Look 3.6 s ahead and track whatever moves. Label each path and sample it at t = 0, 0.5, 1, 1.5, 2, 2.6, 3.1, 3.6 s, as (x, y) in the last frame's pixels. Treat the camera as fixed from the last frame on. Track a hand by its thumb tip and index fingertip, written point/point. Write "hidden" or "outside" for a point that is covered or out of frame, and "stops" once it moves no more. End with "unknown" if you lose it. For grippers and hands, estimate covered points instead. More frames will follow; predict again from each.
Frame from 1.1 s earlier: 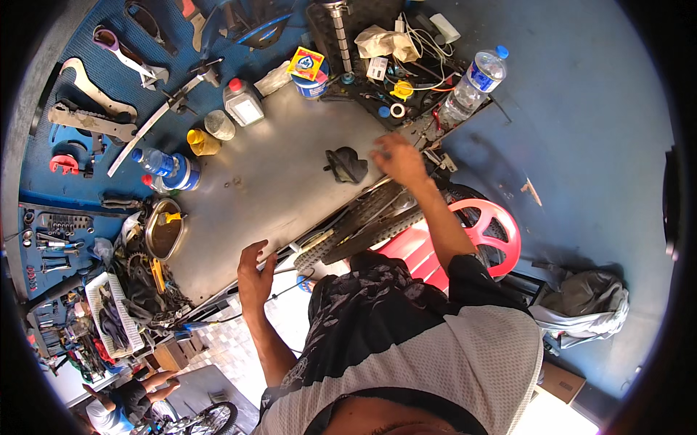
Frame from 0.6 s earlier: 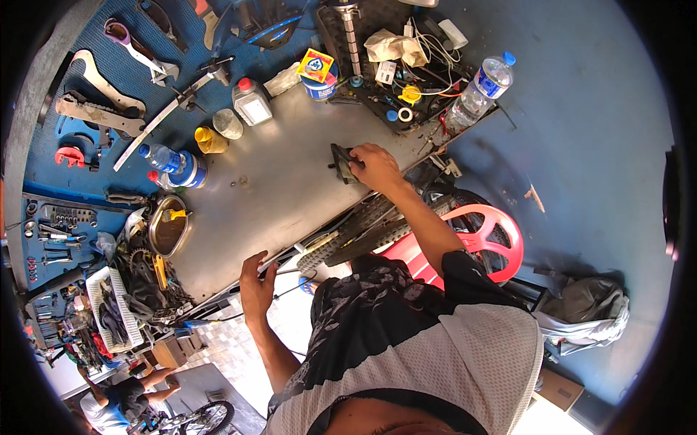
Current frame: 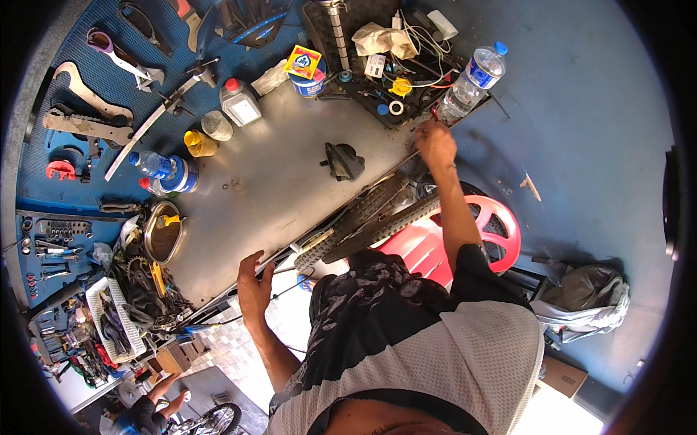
black rounded bike part: (343, 162) (343, 162) (343, 162) (343, 162) (341, 161) (405, 136) (408, 135) (404, 140)
left hand: (271, 265)/(261, 253) (272, 262)/(262, 250) (273, 263)/(262, 251) (277, 264)/(266, 252) (278, 268)/(267, 257) (280, 271)/(268, 260) (278, 270)/(266, 259) (175, 215)/(173, 218)
right hand: (419, 134)/(425, 130) (444, 124)/(450, 120) (435, 123)/(439, 119) (373, 146)/(379, 135) (342, 174)/(341, 158) (424, 126)/(425, 113) (423, 132)/(422, 117) (354, 177)/(348, 164)

